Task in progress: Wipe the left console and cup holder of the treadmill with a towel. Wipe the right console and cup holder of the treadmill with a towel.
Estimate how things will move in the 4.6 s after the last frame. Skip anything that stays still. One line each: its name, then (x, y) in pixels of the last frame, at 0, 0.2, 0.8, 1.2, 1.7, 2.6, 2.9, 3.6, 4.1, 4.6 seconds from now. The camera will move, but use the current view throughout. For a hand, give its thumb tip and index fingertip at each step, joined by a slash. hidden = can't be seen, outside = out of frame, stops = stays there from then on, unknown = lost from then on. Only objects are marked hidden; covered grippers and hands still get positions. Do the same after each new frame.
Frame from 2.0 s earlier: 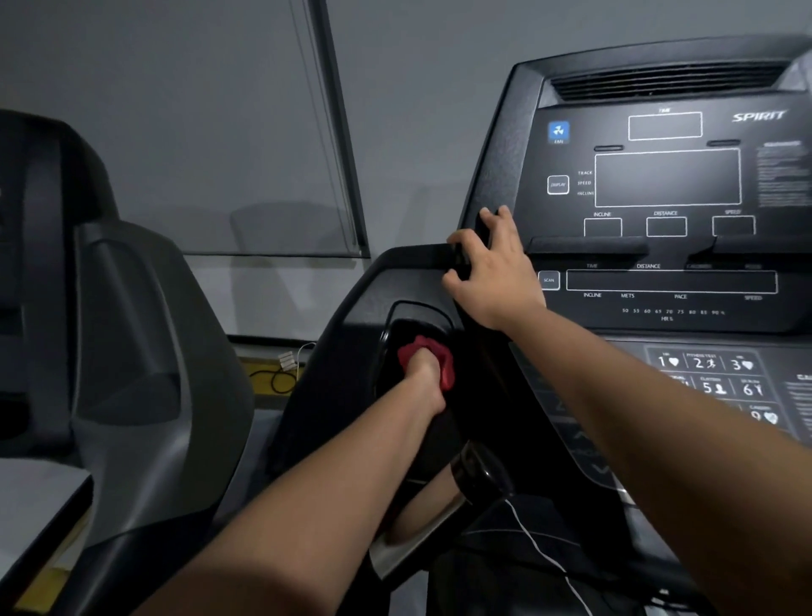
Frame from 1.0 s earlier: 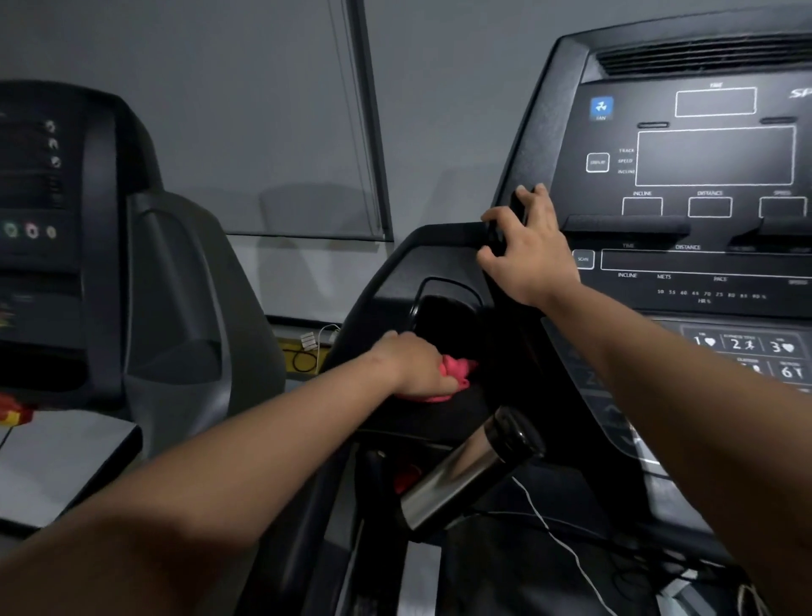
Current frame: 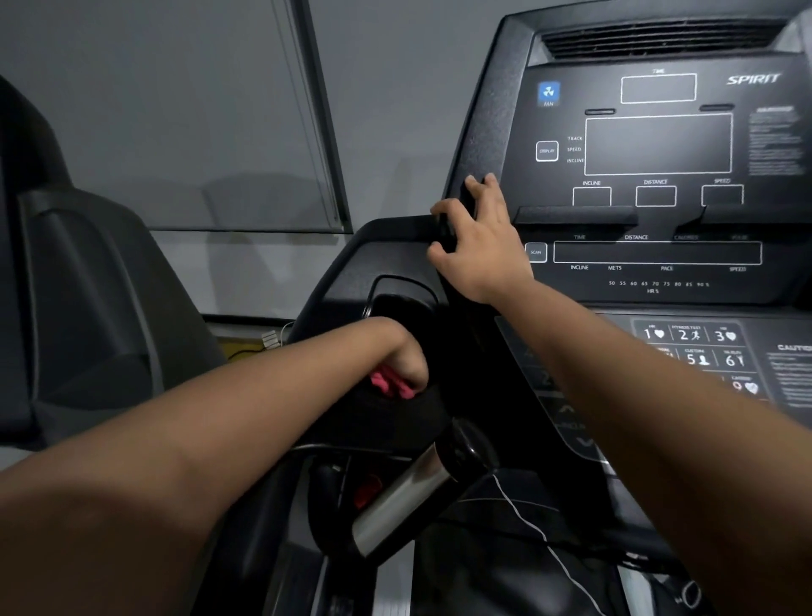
pink-red towel: (392, 384) (392, 380) (393, 388) (394, 393) (409, 362) (339, 374) (430, 395) (414, 326) (438, 283) (717, 307)
left hand: (395, 395)/(391, 402) (411, 376)/(406, 384) (410, 355)/(424, 333) (414, 368)/(401, 366) (411, 359)/(410, 364) (350, 386)/(334, 368) (424, 424)/(427, 402) (398, 326)/(402, 322) (444, 232)/(421, 236) (712, 203)/(737, 263)
right hand: (435, 240)/(437, 207) (432, 242)/(435, 207) (435, 241)/(437, 208) (433, 240)/(435, 206) (434, 242)/(435, 208) (434, 243)/(436, 209) (433, 246)/(436, 213) (440, 237)/(440, 215) (481, 249)/(471, 249) (688, 320)/(671, 249)

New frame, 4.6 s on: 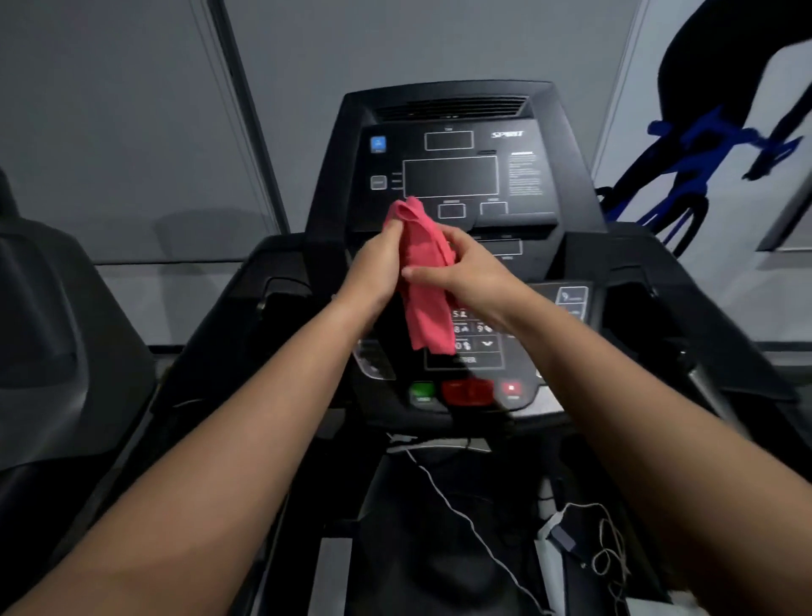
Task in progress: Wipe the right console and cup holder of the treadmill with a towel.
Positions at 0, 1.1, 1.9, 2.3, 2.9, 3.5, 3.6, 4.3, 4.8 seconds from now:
pink-red towel: (426, 269) (541, 265) (667, 270) (634, 316) (674, 264) (608, 267) (603, 281) (595, 306) (618, 255)
left hand: (402, 208)/(431, 243) (526, 188)/(521, 190) (585, 223)/(592, 227) (575, 238)/(581, 241) (620, 232)/(618, 226) (603, 221)/(604, 196) (603, 221)/(605, 197) (607, 224)/(608, 208) (605, 227)/(606, 207)
right hand: (400, 275)/(411, 238) (539, 231)/(536, 207) (678, 205)/(653, 228) (607, 300)/(607, 295) (672, 216)/(662, 229) (603, 262)/(600, 256) (599, 273)/(598, 263) (603, 314)/(586, 292) (614, 257)/(613, 249)

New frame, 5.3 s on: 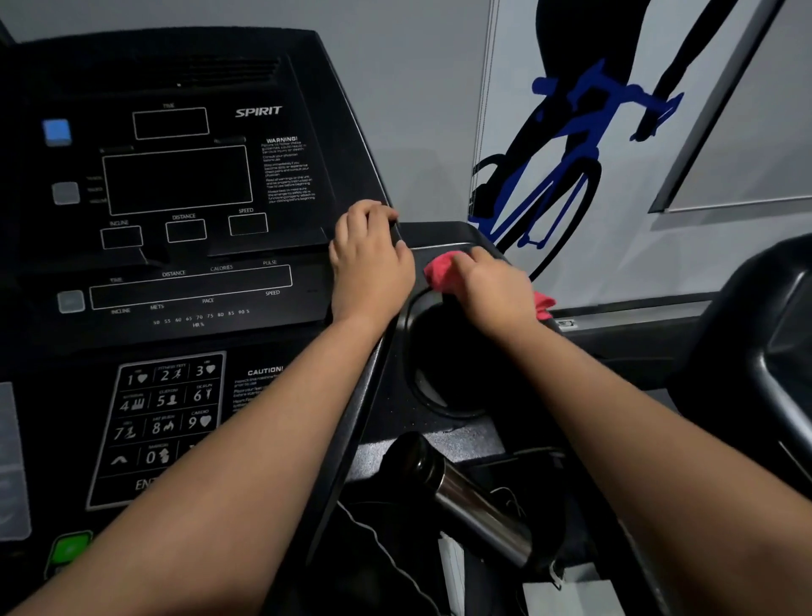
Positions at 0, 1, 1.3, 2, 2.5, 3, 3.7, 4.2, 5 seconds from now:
pink-red towel: (448, 273) (458, 281) (497, 340) (504, 306) (478, 245) (472, 271) (481, 276) (510, 294) (507, 331)
left hand: (396, 243)/(394, 216) (406, 236)/(373, 181) (404, 234)/(371, 180) (406, 235)/(372, 181) (405, 233)/(371, 179) (405, 235)/(371, 180) (404, 235)/(373, 183) (405, 237)/(375, 186) (405, 238)/(377, 189)
right hand: (458, 278)/(454, 256) (465, 282)/(471, 263) (420, 312)/(417, 291) (430, 288)/(420, 244) (461, 276)/(459, 258) (476, 292)/(467, 269) (488, 300)/(475, 270) (498, 301)/(500, 283) (492, 336)/(493, 314)

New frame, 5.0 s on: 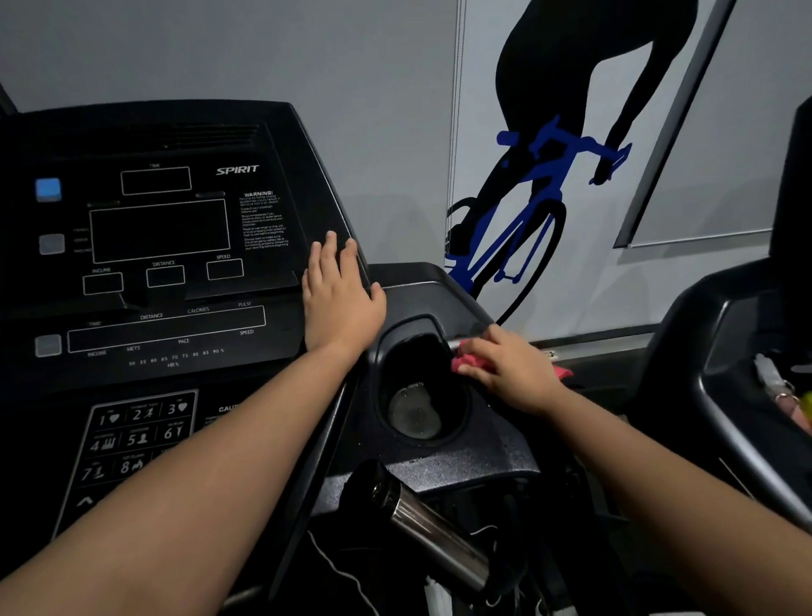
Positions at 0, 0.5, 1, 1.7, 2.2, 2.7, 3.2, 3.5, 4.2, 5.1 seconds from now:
pink-red towel: (471, 363) (466, 350) (467, 346) (466, 384) (475, 364) (477, 367) (493, 390) (467, 400) (450, 425) (484, 401)
right hand: (456, 368)/(458, 348) (451, 353)/(454, 332) (453, 349)/(455, 329) (458, 394)/(457, 369) (470, 374)/(472, 355) (474, 372)/(468, 357) (490, 400)/(482, 381) (460, 415)/(456, 396) (443, 440)/(448, 432) (483, 409)/(477, 389)

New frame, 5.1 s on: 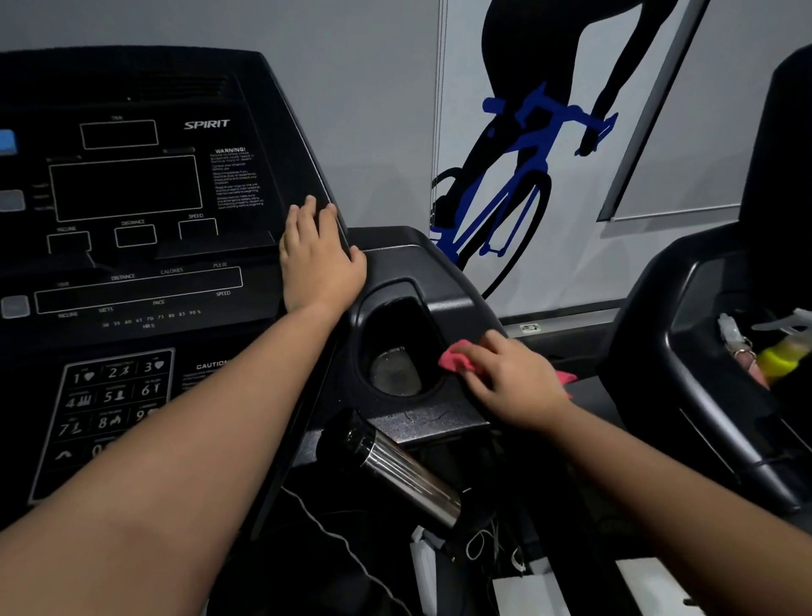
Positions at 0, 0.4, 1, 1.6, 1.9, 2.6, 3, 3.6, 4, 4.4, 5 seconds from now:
pink-red towel: (459, 359) (404, 406) (398, 417) (349, 385) (323, 429) (326, 419) (340, 410) (348, 380) (355, 343) (351, 357) (436, 261)
right hand: (459, 367)/(453, 348) (412, 425)/(395, 398) (401, 440)/(372, 419) (342, 391)/(341, 377) (333, 433)/(322, 436) (340, 422)/(334, 417) (335, 414)/(344, 410) (332, 384)/(346, 368) (338, 344)/(348, 335) (339, 367)/(346, 352) (442, 280)/(435, 239)

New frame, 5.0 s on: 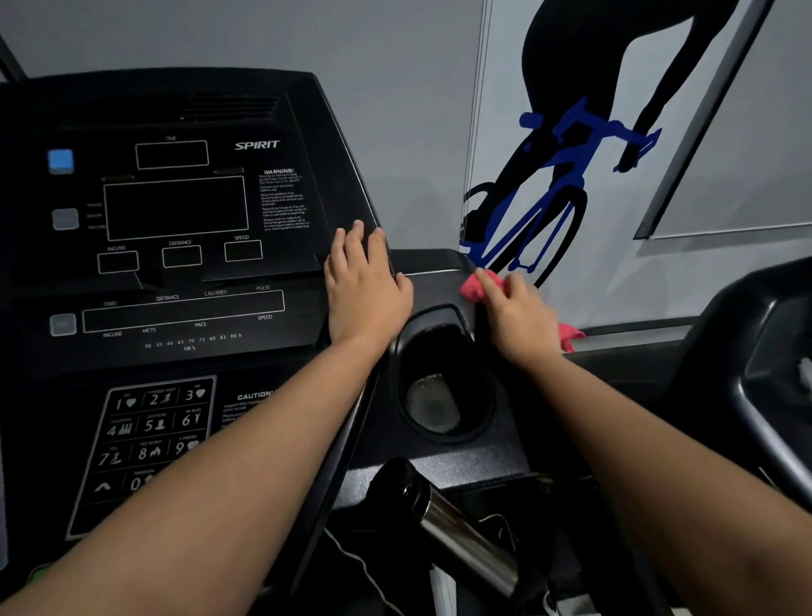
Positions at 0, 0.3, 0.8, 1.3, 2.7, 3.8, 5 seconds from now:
pink-red towel: (482, 287) (458, 282) (396, 370) (480, 378) (450, 319) (472, 328) (408, 378)
left hand: (394, 270)/(373, 228) (396, 271)/(373, 227) (401, 262)/(374, 228) (401, 260)/(375, 229) (407, 257)/(377, 236) stops
right hand: (489, 308)/(482, 264) (451, 297)/(457, 261) (384, 383)/(386, 351) (491, 387)/(479, 364) (460, 330)/(450, 320) (428, 368)/(441, 371) (405, 364)/(413, 361)

